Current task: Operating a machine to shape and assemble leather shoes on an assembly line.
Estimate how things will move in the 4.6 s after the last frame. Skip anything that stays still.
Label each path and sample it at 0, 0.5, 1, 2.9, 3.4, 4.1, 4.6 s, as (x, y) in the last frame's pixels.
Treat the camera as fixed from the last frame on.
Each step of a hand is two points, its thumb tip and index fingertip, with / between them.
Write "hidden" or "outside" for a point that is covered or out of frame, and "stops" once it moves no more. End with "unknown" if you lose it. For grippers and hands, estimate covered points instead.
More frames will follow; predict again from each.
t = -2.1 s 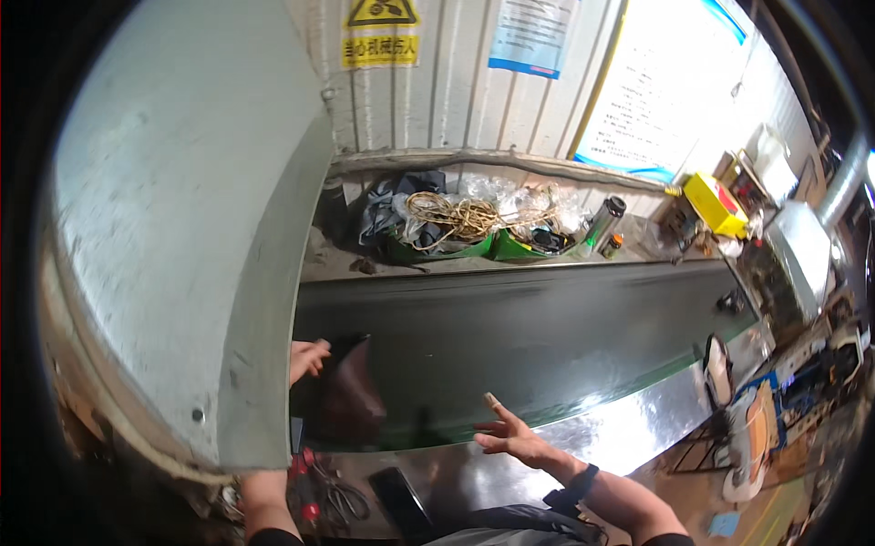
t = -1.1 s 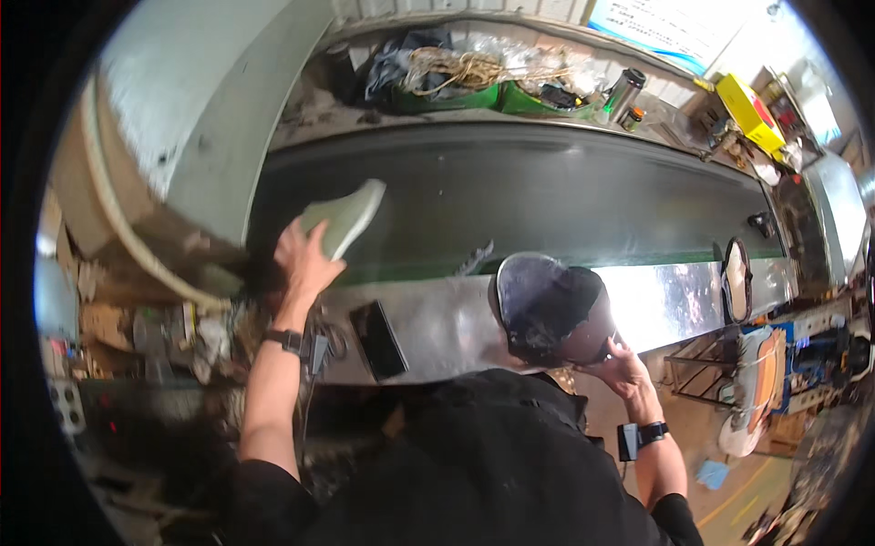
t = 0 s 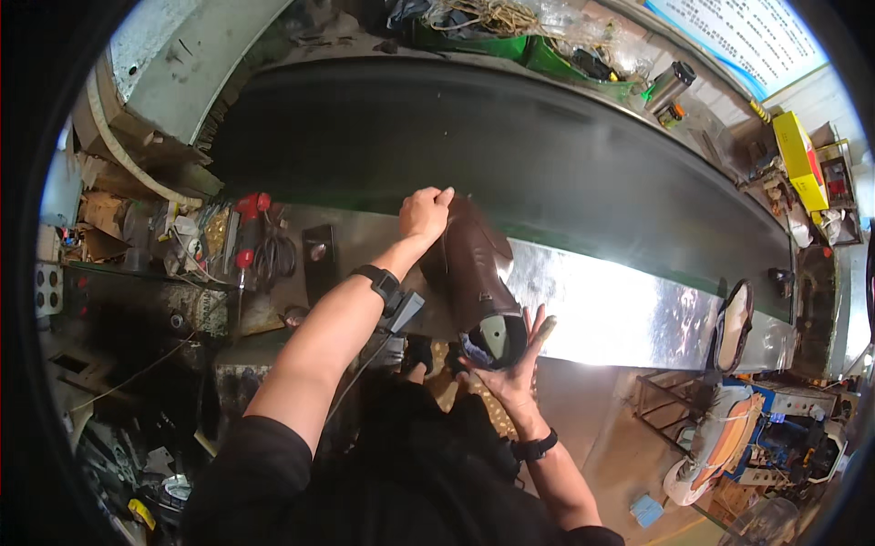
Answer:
brown leather shoe upper: (473, 273) (473, 311) (407, 344) (196, 500) (198, 510) stops
pale green shoe last: (494, 334) (511, 372) (453, 440) (224, 545) stops
left hand: (451, 191)/(441, 202) (463, 252)/(431, 239) (358, 280)/(346, 272) (221, 500)/(216, 486) (229, 508)/(233, 498) (331, 533)/(334, 527) outside/(263, 544)
right hand: (463, 363)/(549, 321) (492, 383)/(523, 343) (454, 339)/(468, 309) (202, 473)/(201, 460) (208, 455)/(212, 442) (287, 387)/(287, 362) (345, 292)/(333, 243)

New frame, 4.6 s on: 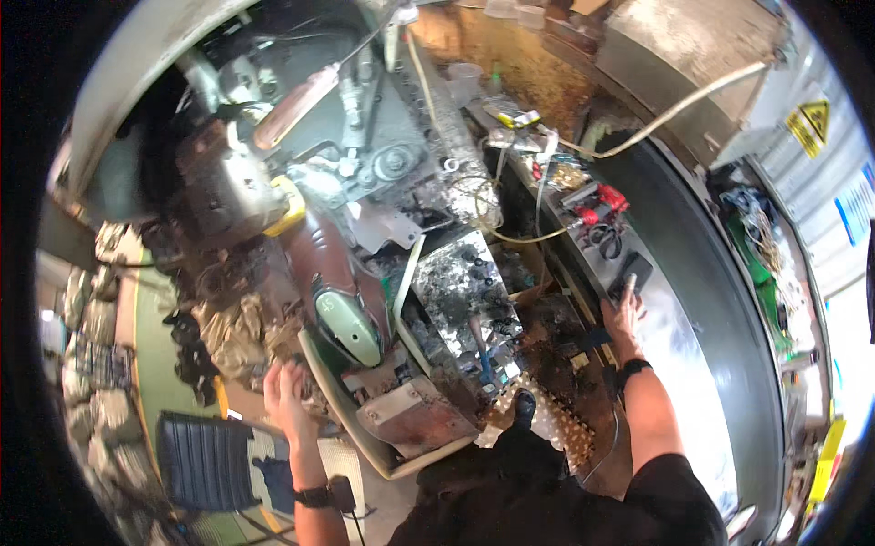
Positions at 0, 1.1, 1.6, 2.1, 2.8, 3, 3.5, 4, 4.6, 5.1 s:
brown leather shoe upper: (328, 270) (328, 270) (328, 270) (328, 270) (328, 270) (328, 270) (319, 276) (295, 425) (416, 475) (732, 406)
pale green shoe last: (347, 325) (347, 325) (347, 325) (347, 325) (347, 325) (347, 325) (336, 321) (377, 467) (550, 485) hidden
left hand: (283, 371)/(280, 362) (375, 301)/(309, 280) (379, 294)/(312, 277) (378, 313)/(321, 280) (289, 369)/(289, 361) (299, 364)/(298, 354) (301, 402)/(301, 392) (237, 393)/(256, 360) (360, 368)/(379, 343) (588, 384)/(581, 367)
right hand: (604, 305)/(634, 276) (623, 366)/(642, 338) (616, 345)/(632, 316) (422, 337)/(422, 271) (348, 345)/(376, 251) (357, 340)/(381, 256) (349, 338)/(369, 255) (410, 469)/(345, 423) (536, 491)/(590, 404) (743, 427)/(737, 425)

